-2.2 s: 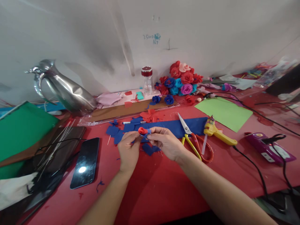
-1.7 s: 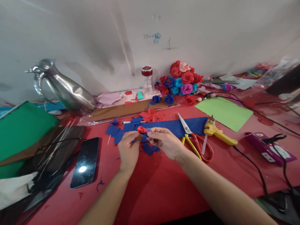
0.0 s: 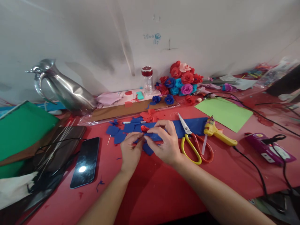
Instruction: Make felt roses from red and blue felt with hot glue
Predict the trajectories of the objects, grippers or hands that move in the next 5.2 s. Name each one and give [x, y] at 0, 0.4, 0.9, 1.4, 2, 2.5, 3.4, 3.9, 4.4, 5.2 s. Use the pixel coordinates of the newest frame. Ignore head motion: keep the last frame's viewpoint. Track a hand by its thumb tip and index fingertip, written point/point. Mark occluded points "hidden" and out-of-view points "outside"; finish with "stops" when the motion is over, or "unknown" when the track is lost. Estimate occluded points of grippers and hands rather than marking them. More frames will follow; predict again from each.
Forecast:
red and blue felt rose on a stem: [144, 129] [146, 131] [144, 131] [142, 132] [143, 131] [142, 130] [142, 130] [142, 130] [142, 131] [140, 133]
right hand: [148, 135]/[146, 134] [149, 138]/[143, 141] [150, 142]/[143, 145] [152, 125]/[150, 134] [149, 128]/[151, 136] [148, 128]/[152, 138] [148, 128]/[151, 135] [146, 133]/[149, 135] [153, 125]/[152, 133] [154, 122]/[154, 134]

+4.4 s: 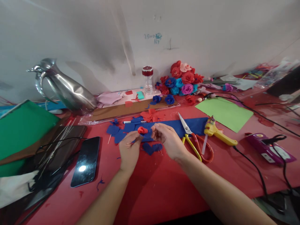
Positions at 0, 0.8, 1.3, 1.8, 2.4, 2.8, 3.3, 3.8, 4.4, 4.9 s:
right hand: [153, 125]/[152, 132] [155, 121]/[155, 133] [152, 130]/[153, 135] [149, 134]/[151, 139] [147, 136]/[149, 137] [148, 135]/[149, 137] [148, 135]/[148, 139] [151, 135]/[150, 136] [151, 127]/[150, 134] [156, 124]/[152, 129]

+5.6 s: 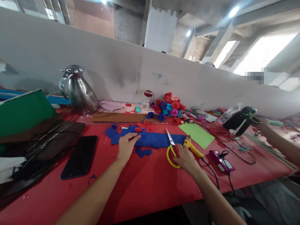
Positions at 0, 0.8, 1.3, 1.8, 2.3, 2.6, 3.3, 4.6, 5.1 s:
red and blue felt rose on a stem: [139, 130] [136, 128] [132, 126] [136, 128] stops
scissors with yellow and red handles: [173, 147] [181, 130] [148, 144] [145, 145] [146, 146] [146, 145] [147, 145] [150, 148] [152, 150]
left hand: [140, 136]/[140, 135] [140, 134]/[138, 134] [137, 132]/[134, 133] [139, 134]/[137, 134] stops
right hand: [177, 156]/[176, 147] [173, 138]/[177, 134] [144, 152]/[144, 146] [141, 152]/[140, 146] [143, 151]/[140, 146] [144, 151]/[141, 144] [144, 150]/[141, 143] [147, 152]/[145, 149] [149, 154]/[147, 151]

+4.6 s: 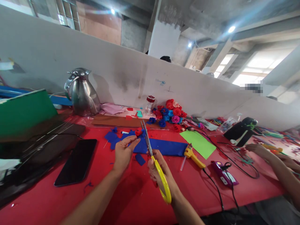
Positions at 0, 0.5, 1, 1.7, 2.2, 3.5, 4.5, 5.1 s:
red and blue felt rose on a stem: [139, 133] [140, 133] [141, 133] [141, 134] [141, 133] [139, 128] [107, 123] [109, 127]
scissors with yellow and red handles: [152, 156] [154, 157] [159, 159] [164, 161] hidden [162, 140] stops
right hand: [148, 160]/[146, 156] [152, 162]/[148, 159] [154, 165]/[154, 164] [159, 168]/[159, 164] unknown

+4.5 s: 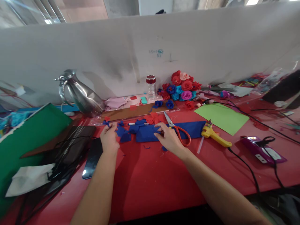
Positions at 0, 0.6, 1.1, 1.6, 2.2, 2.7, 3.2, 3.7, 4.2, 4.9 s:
red and blue felt rose on a stem: [106, 121] [114, 123] [120, 121] [138, 125] [149, 131] [149, 132] [155, 136] [159, 137] [161, 137] [162, 138]
yellow hot glue gun: [212, 134] [212, 134] [212, 134] [212, 134] [212, 134] [212, 134] [212, 134] [217, 134] [209, 141] [194, 155]
blue felt petal: [124, 134] [124, 134] [137, 125] [151, 131] [154, 140] [158, 153] stops
left hand: [119, 122]/[114, 126] [118, 129]/[114, 127] [136, 126]/[130, 127] [152, 132]/[148, 131] [154, 135]/[153, 135] [154, 136]/[151, 138] [158, 143]/[156, 144] [157, 150]/[156, 151] stops
right hand: [156, 134]/[154, 128] [163, 124]/[160, 125] [155, 129]/[154, 127] [152, 134]/[153, 134] [153, 135]/[153, 135] [173, 135]/[175, 126] [192, 127]/[192, 121] [216, 139]/[218, 133] unknown

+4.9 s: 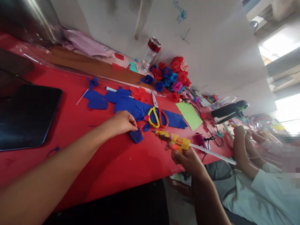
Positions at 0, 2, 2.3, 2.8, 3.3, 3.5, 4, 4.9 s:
red and blue felt rose on a stem: [146, 118] [145, 122] [143, 121] [143, 122] [141, 115] [139, 113] [137, 108] [142, 94]
yellow hot glue gun: [177, 141] [183, 136] [188, 130] [188, 131] stops
blue felt petal: [136, 136] [136, 136] [136, 136] [136, 136] [136, 136] [133, 123] [139, 121] [148, 106]
left hand: [136, 130]/[136, 131] [134, 132]/[135, 130] [135, 131]/[135, 129] [136, 129]/[134, 129] [134, 124]/[133, 123] [133, 121]/[132, 122] [138, 119]/[134, 115] [144, 104]/[136, 110]
right hand: [170, 149]/[170, 152] [173, 140]/[175, 141] [186, 137]/[188, 131] [187, 134]/[187, 125] [138, 121]/[136, 123] [137, 124]/[135, 125] [140, 116]/[137, 120] [154, 98]/[151, 101]

